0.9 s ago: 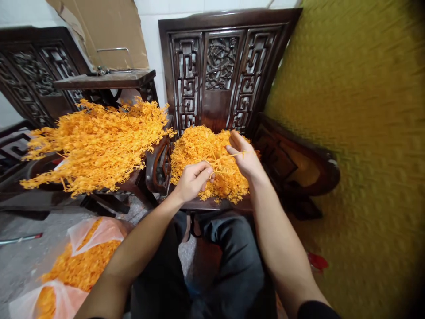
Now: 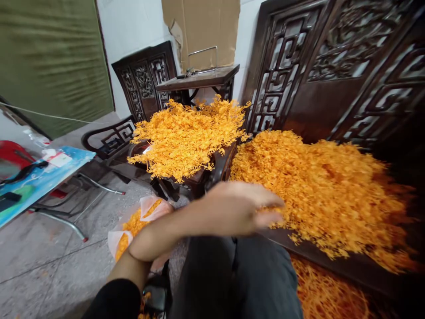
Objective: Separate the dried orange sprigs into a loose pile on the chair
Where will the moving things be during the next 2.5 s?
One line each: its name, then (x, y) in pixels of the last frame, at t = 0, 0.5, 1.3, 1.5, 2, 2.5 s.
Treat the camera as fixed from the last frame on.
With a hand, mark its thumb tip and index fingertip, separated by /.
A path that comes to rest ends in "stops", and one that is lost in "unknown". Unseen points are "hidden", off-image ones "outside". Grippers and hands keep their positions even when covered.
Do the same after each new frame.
leafy orange sprig: hidden (231, 123) (223, 112) (222, 113) (225, 121) (224, 131)
left hand: (281, 209)/(284, 213) (227, 141)/(220, 131) (213, 115)/(212, 110) (219, 125)/(215, 111) (209, 133)/(209, 119) (220, 135)/(225, 128)

